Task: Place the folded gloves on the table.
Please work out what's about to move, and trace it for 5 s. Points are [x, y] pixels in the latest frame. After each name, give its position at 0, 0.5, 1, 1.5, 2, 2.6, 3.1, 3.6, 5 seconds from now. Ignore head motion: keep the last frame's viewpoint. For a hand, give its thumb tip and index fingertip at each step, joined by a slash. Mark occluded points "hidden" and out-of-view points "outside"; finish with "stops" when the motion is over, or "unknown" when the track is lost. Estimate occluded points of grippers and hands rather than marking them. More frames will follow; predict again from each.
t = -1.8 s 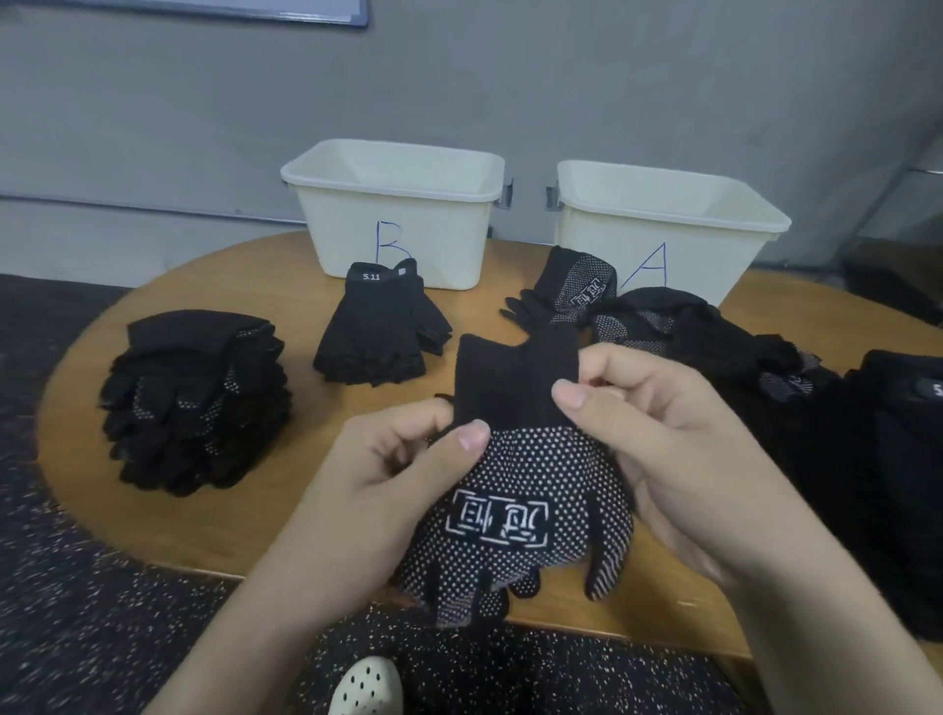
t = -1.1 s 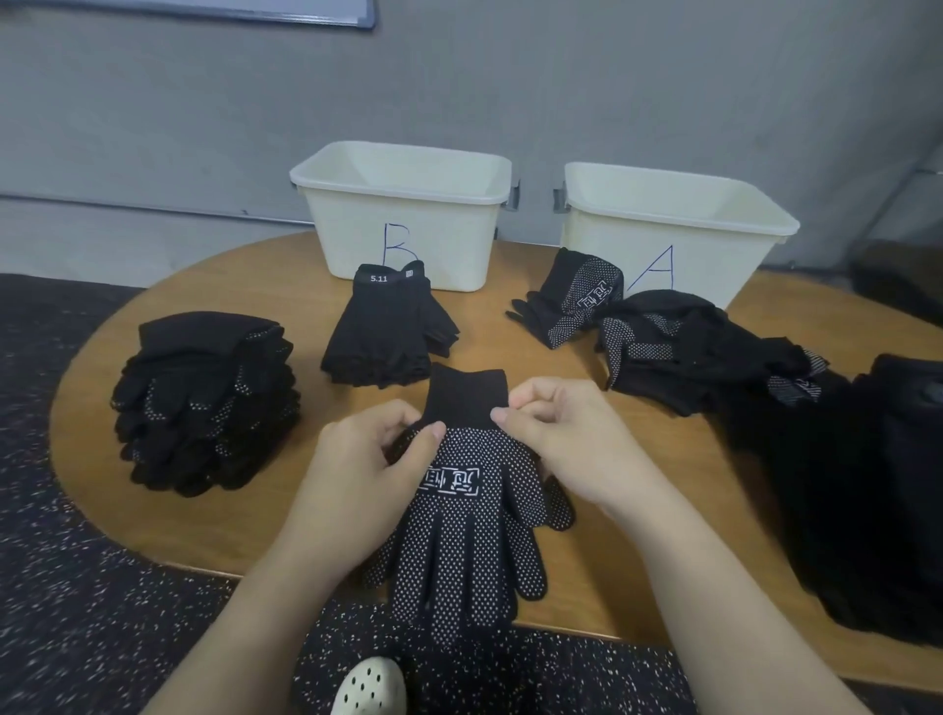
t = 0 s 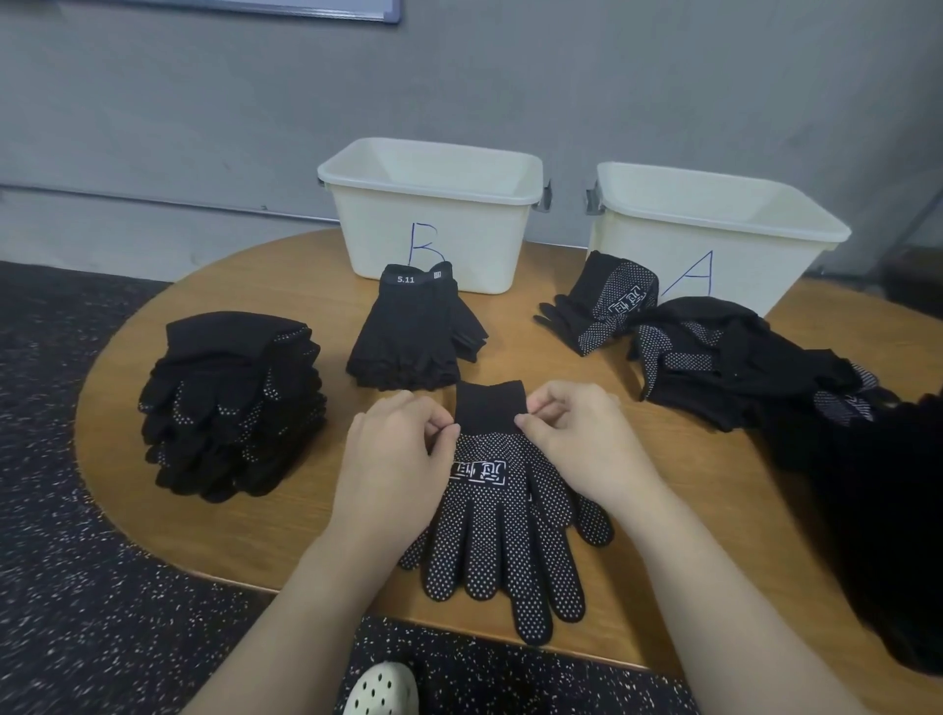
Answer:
black dotted glove with white logo: [480, 489] [507, 485] [517, 479] [498, 479] [503, 486] [506, 485] [510, 486] [542, 488] [542, 488]
black glove with dotted palm: [690, 369] [690, 369] [690, 369] [690, 369] [690, 369] [690, 369] [690, 369] [687, 363] [658, 455]
left hand: [452, 420]/[455, 433] [494, 436]/[520, 405] [535, 484]/[516, 397] [503, 549]/[495, 458] [509, 582]/[465, 578] [496, 454]/[502, 402] [489, 465]/[487, 403] [575, 484]/[543, 393] [664, 511]/[621, 405]
right hand: [518, 415]/[523, 420] [535, 413]/[539, 416] [532, 431]/[513, 387] [520, 433]/[521, 384] [491, 497]/[494, 415] [467, 568]/[511, 404] [479, 562]/[518, 410] [684, 380]/[686, 380] [709, 381]/[698, 394]

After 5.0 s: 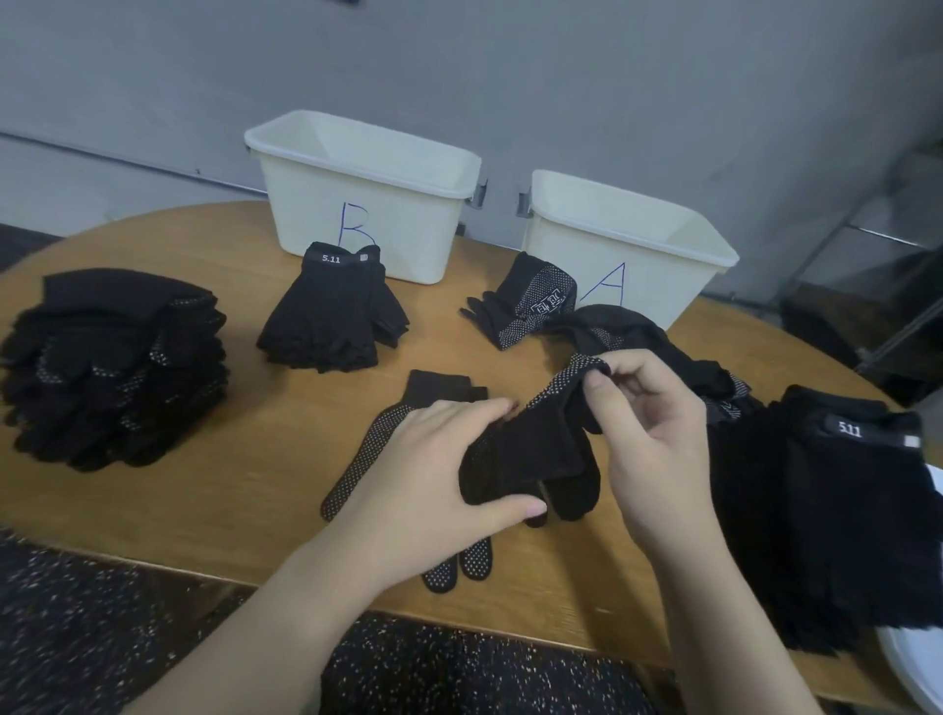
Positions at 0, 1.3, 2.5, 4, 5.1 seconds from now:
black glove with dotted palm: [538, 439] [503, 498] [420, 457] [415, 456] [404, 464]
left hand: [539, 491]/[517, 394] [469, 424]/[424, 468] [363, 462]/[354, 505] [346, 466]/[341, 487] [329, 482]/[325, 492]
right hand: [588, 374]/[578, 386] [504, 480]/[499, 468] [461, 376]/[440, 371] [445, 370]/[452, 394] [403, 445]/[435, 378]

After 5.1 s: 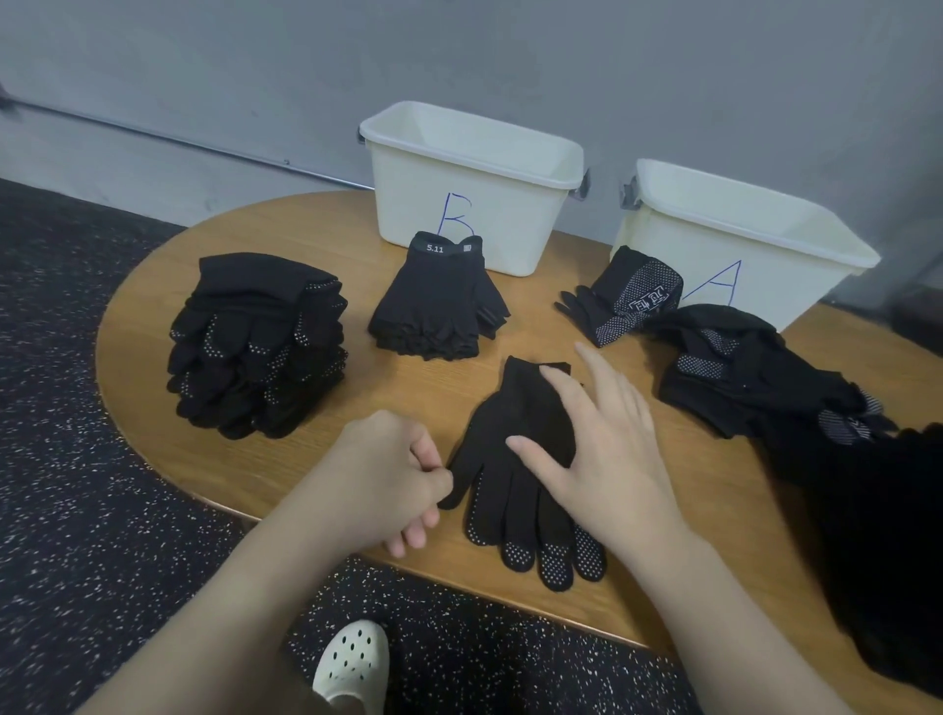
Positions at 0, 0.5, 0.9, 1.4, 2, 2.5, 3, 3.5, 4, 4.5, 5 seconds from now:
black dotted glove with white logo: [513, 484] [513, 484] [513, 484] [538, 508] [522, 486] [525, 470] [537, 494] [546, 509] [546, 509] [547, 510] [532, 504]
black glove with dotted palm: [519, 457] [529, 470] [543, 485] [541, 500] [525, 479] [526, 462] [539, 486] [549, 502] [549, 502] [550, 502] [532, 496]
left hand: [444, 469]/[441, 477] [506, 433]/[527, 398] [546, 437]/[543, 371] [518, 403]/[526, 380] [509, 395]/[511, 389] [500, 369]/[505, 354] [526, 426]/[548, 415] [521, 520]/[540, 499] [523, 517]/[536, 501] [567, 531]/[533, 534] [526, 499]/[519, 418]
right hand: [513, 438]/[543, 373] [495, 507]/[533, 386] [524, 518]/[556, 410] [582, 549]/[570, 450] [464, 598]/[449, 502] [559, 502]/[536, 476] [578, 475]/[563, 485] [616, 463]/[603, 478] [612, 459]/[601, 472] [585, 469]/[577, 441] [557, 492]/[534, 428]

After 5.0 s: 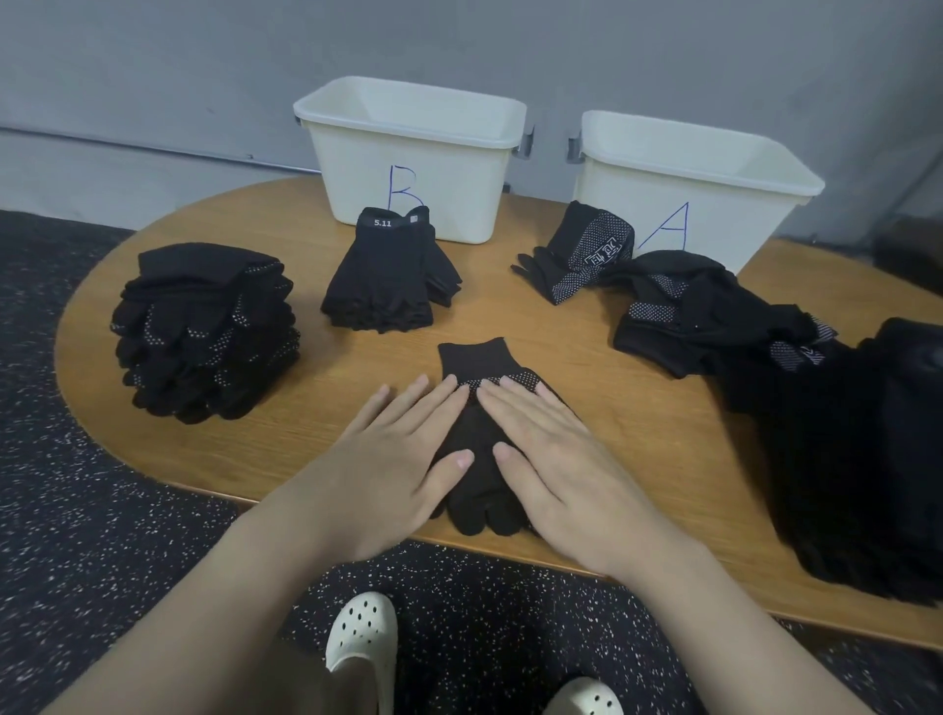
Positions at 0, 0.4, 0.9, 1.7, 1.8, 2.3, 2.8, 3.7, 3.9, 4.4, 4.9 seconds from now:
black dotted glove with white logo: [479, 454] [480, 460] [494, 458] [502, 450] [500, 422] [473, 347] [341, 275] [202, 252] [208, 273] stops
black glove with dotted palm: [479, 447] [481, 453] [494, 451] [505, 444] [503, 415] [476, 340] [343, 268] [203, 244] [209, 265] stops
left hand: [467, 449]/[466, 376] [462, 448]/[459, 369] [484, 425]/[483, 384] [492, 411]/[475, 405] [481, 386]/[469, 379] [446, 368]/[440, 311] [273, 277]/[283, 278] [117, 233]/[119, 226] [119, 237]/[131, 259] [88, 216]/[95, 192] [135, 288]/[162, 253]
right hand: [499, 440]/[479, 384] [499, 453]/[504, 382] [523, 410]/[517, 369] [508, 417]/[514, 413] [518, 391]/[524, 392] [496, 307]/[489, 304] [348, 286]/[340, 258] [210, 238]/[228, 267] [214, 245]/[257, 295] [217, 239]/[253, 219] [206, 288]/[198, 247]

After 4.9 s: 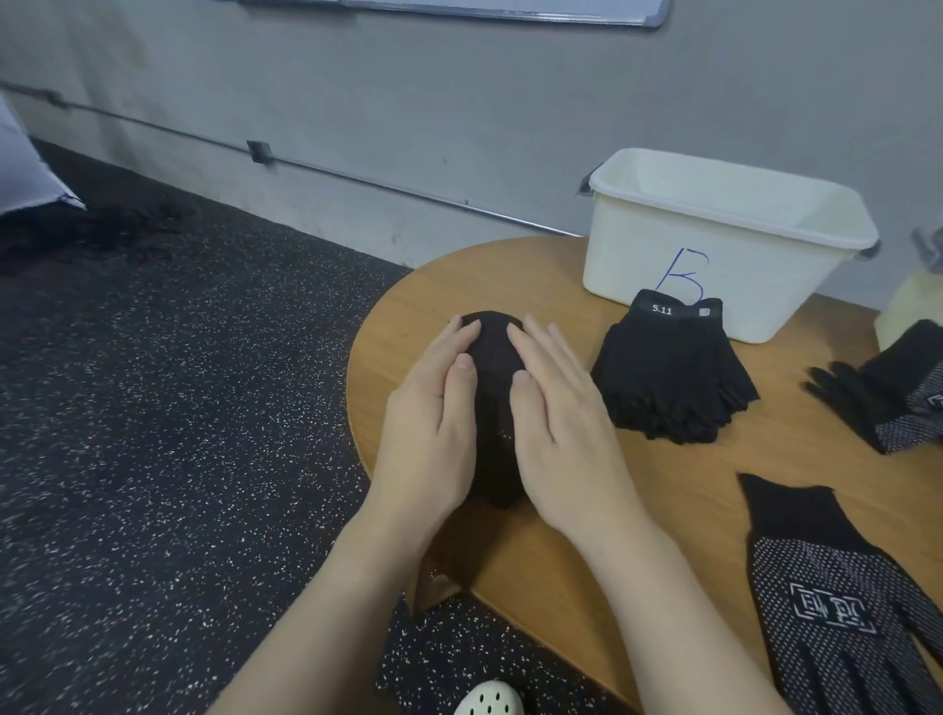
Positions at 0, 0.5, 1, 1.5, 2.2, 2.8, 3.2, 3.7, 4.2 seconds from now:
left hand: [458, 359]/[477, 322] [490, 368]/[476, 324] [893, 570]/[858, 498] outside outside outside outside outside outside
right hand: [525, 374]/[509, 322] [604, 429]/[609, 347] outside outside outside outside outside outside outside

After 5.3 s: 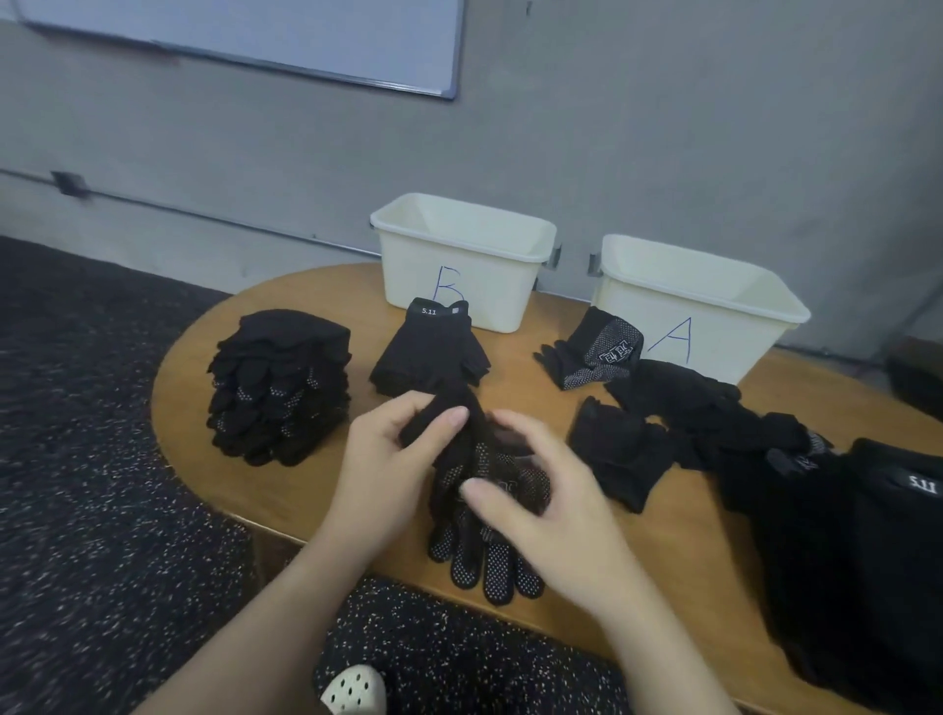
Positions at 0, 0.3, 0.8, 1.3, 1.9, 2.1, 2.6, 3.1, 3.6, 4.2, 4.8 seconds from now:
black dotted glove with white logo: [479, 464] [501, 462] [525, 471] [518, 478] [518, 526] [508, 509] [503, 495] [496, 497] [494, 500] [497, 511] [512, 517]
left hand: [456, 412]/[464, 423] [482, 425]/[481, 403] [506, 422]/[504, 434] [500, 423]/[495, 437] [484, 457]/[460, 482] [488, 444]/[475, 465] [481, 431]/[476, 440] [478, 431]/[478, 438] [481, 433]/[467, 447] [473, 444]/[470, 445] [517, 484]/[527, 437]
right hand: [469, 482]/[475, 430] [518, 435]/[515, 468] [570, 468]/[556, 487] [556, 449]/[549, 468] [586, 491]/[566, 516] [564, 483]/[545, 493] [552, 455]/[555, 474] [544, 459]/[549, 480] [544, 467]/[552, 478] [553, 489]/[557, 488] [564, 488]/[558, 487]

